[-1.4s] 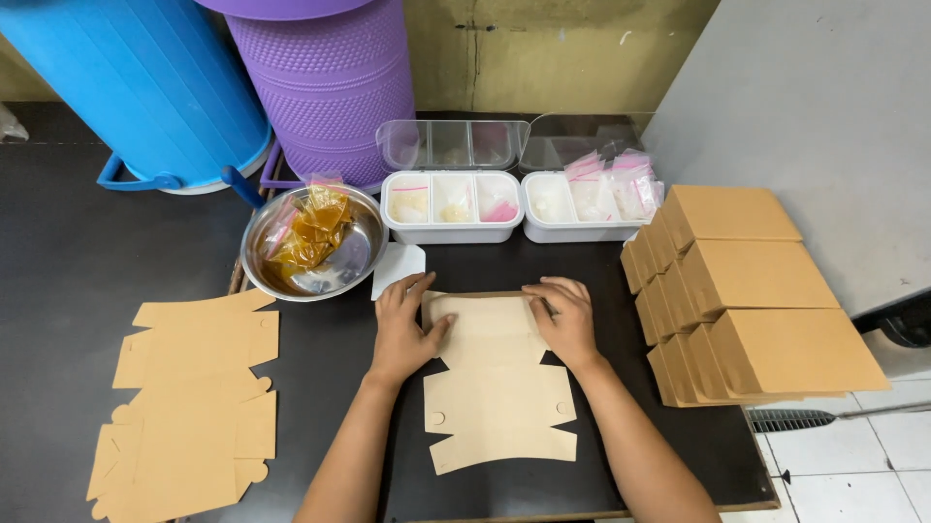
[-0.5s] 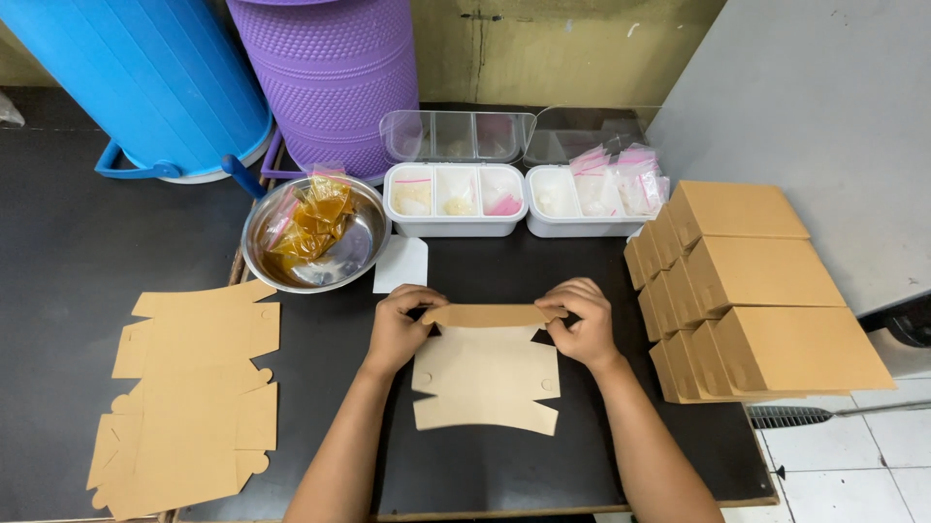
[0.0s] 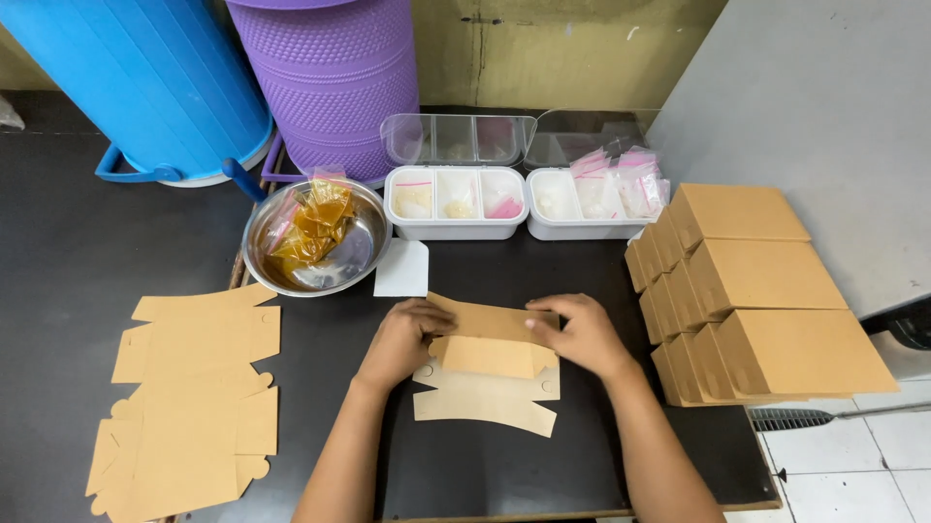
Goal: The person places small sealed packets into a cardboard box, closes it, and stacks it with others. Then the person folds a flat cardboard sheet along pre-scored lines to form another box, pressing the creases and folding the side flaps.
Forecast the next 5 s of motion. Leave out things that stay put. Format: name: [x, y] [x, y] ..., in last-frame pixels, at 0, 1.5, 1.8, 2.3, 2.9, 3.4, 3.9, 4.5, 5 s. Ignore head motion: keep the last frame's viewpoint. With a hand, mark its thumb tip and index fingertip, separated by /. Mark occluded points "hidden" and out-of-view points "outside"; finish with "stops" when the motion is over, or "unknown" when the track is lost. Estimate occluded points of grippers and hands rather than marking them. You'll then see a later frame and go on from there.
brown die-cut cardboard box blank: [487, 349] [476, 350] [475, 352] [473, 351] [471, 351] [473, 351] [474, 353] [463, 353] [462, 348]
left hand: [432, 338]/[457, 326] [487, 336]/[468, 308] [495, 341]/[462, 308] [511, 353]/[482, 310] [483, 335]/[447, 308] [463, 325]/[430, 294] [429, 312]/[436, 294] [402, 286]/[424, 283] [378, 282]/[409, 274]
right hand: [532, 324]/[527, 308] [478, 346]/[466, 314] [486, 348]/[489, 312] [483, 344]/[481, 309] [480, 344]/[478, 308] [491, 334]/[491, 294] [539, 362]/[516, 296] [514, 372]/[492, 319] [480, 357]/[491, 292]

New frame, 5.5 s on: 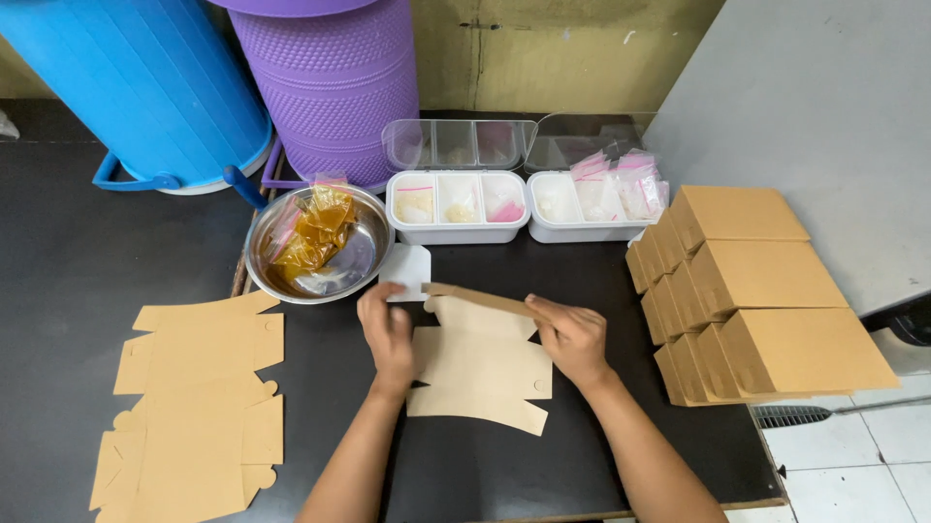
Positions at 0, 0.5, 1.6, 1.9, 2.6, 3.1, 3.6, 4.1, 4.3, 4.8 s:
brown die-cut cardboard box blank: [480, 349] [480, 334] [488, 366] [486, 364] [487, 365] [488, 366] [489, 367] [487, 366] [488, 368] [495, 372]
left hand: [393, 308]/[403, 290] [507, 389]/[503, 343] [501, 378]/[492, 332] [486, 364]/[477, 318] [478, 352]/[474, 317] [487, 344]/[478, 315] [488, 347]/[482, 314] [481, 342]/[471, 315] [487, 345]/[487, 313] [488, 347]/[487, 313]
right hand: [538, 310]/[526, 303] [536, 329]/[525, 321] [494, 356]/[493, 312] [478, 357]/[482, 317] [483, 347]/[480, 316] [488, 346]/[487, 318] [493, 343]/[488, 314] [487, 342]/[500, 316] [492, 347]/[502, 317] [514, 330]/[518, 289]

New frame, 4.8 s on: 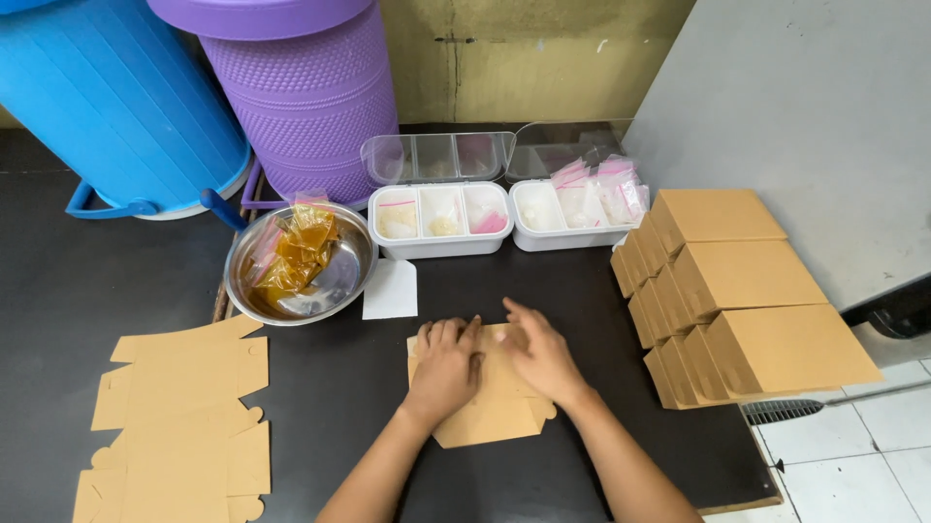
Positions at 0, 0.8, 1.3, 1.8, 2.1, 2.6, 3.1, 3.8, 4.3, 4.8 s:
brown die-cut cardboard box blank: [486, 382] [446, 362] [438, 368] [500, 354] [481, 405] stops
left hand: [478, 357]/[476, 322] [455, 336]/[455, 312] [456, 333]/[463, 315] [412, 311]/[448, 307] [454, 327]/[450, 321] [440, 338]/[459, 335] [467, 367]/[469, 328] [472, 352]/[465, 321] [470, 355]/[463, 321] [449, 343]/[455, 327]
right hand: [502, 338]/[505, 297] [512, 395]/[486, 316] [480, 397]/[472, 337] [568, 305]/[567, 293] [533, 317]/[538, 298] [524, 337]/[512, 334] [476, 367]/[476, 328] [479, 355]/[489, 323] [475, 361]/[480, 326] [508, 325]/[503, 319]

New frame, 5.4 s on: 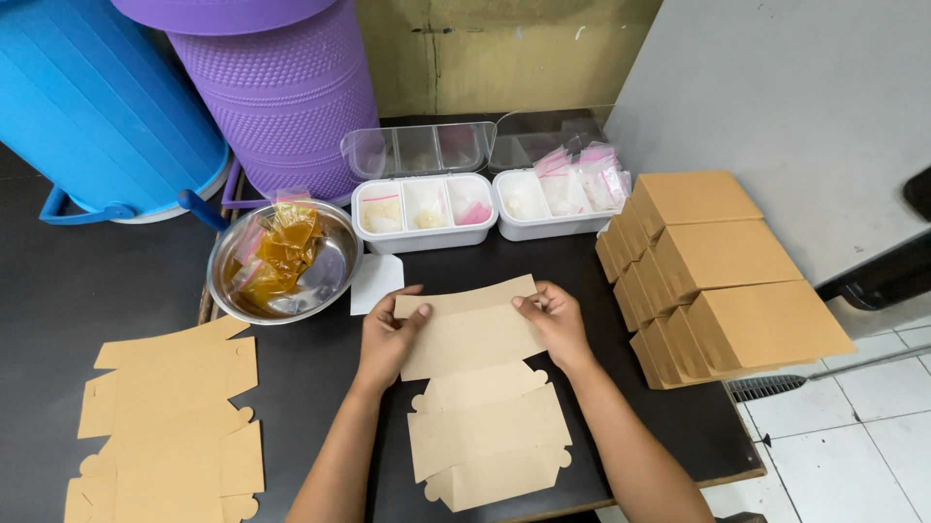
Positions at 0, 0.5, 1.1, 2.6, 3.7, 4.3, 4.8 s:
brown die-cut cardboard box blank: [482, 392] [480, 385] [470, 419] [482, 407] [483, 407] [477, 401] [481, 396]
left hand: [427, 314]/[420, 293] [431, 303]/[427, 305] [433, 332]/[428, 333] [443, 327]/[436, 336] [446, 316]/[442, 331] [438, 309]/[435, 325] [427, 305]/[428, 301]
right hand: [520, 301]/[524, 294] [548, 282]/[524, 276] [512, 318]/[512, 318] [506, 306]/[511, 304] [519, 297]/[517, 301] [506, 311]/[511, 307] [508, 308]/[513, 305]

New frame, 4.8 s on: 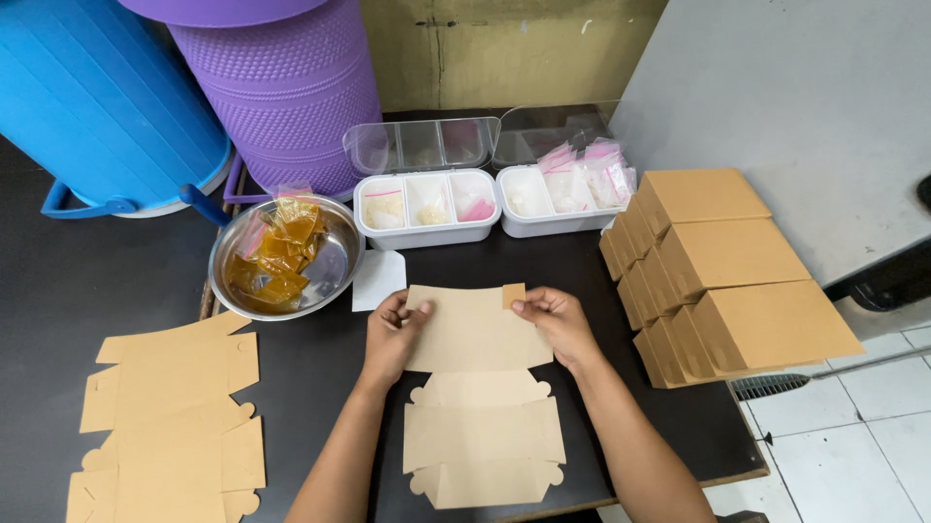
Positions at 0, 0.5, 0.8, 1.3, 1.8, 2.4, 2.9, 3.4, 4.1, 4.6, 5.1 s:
brown die-cut cardboard box blank: [482, 394] [480, 396] [471, 400] [473, 405] [485, 395] [479, 401] [481, 406] [474, 378] [472, 373] stops
left hand: [428, 302]/[429, 298] [431, 311]/[438, 308] [427, 305]/[428, 305] [426, 304]/[429, 307] [438, 312]/[437, 309] [438, 313]/[436, 308] [431, 309]/[436, 312] [445, 319]/[443, 315] [439, 311]/[436, 305] [446, 312]/[444, 312] [443, 310]/[440, 313]
right hand: [510, 305]/[515, 302] [508, 307]/[510, 307] [502, 312]/[506, 312] [502, 314]/[505, 313] [511, 303]/[513, 302] [507, 311]/[511, 310] [503, 316]/[508, 314] [545, 280]/[521, 288] [514, 302]/[513, 303] [509, 303]/[513, 311] [504, 317]/[513, 323]

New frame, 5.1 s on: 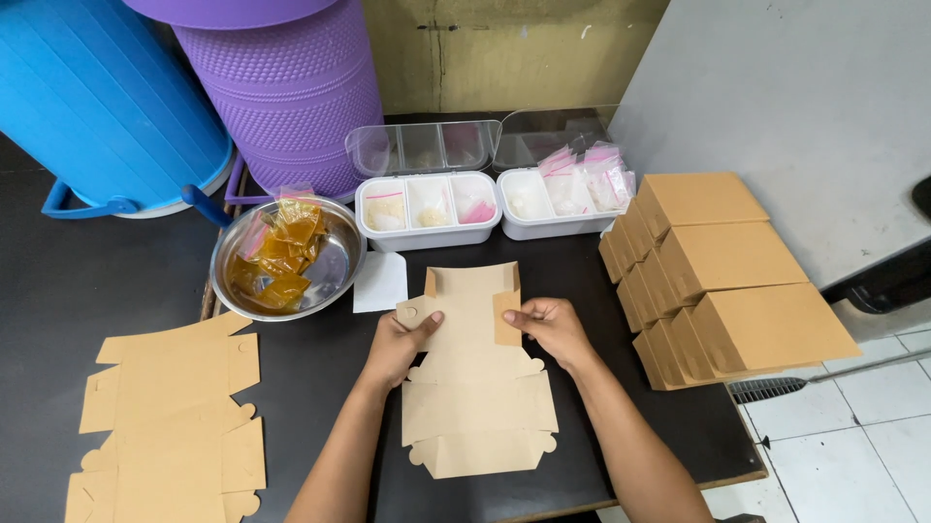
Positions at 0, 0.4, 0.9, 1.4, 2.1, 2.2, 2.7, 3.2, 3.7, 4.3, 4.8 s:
left hand: [445, 312]/[443, 314] [442, 309]/[439, 310] [439, 307]/[436, 308] [439, 306]/[437, 308] [446, 313]/[444, 313] [448, 314]/[445, 314] [453, 320]/[451, 317] [436, 314]/[453, 315] [448, 313]/[457, 316] [445, 325]/[449, 334] [452, 335]/[450, 347]
right hand: [506, 319]/[514, 325] [500, 330]/[513, 335] [500, 338]/[509, 336] [498, 345]/[505, 337] [515, 311]/[514, 321] [513, 307]/[506, 314] [513, 299]/[504, 300] [517, 294]/[509, 296] [509, 308]/[506, 316] [515, 303]/[509, 310] [520, 296]/[513, 301]

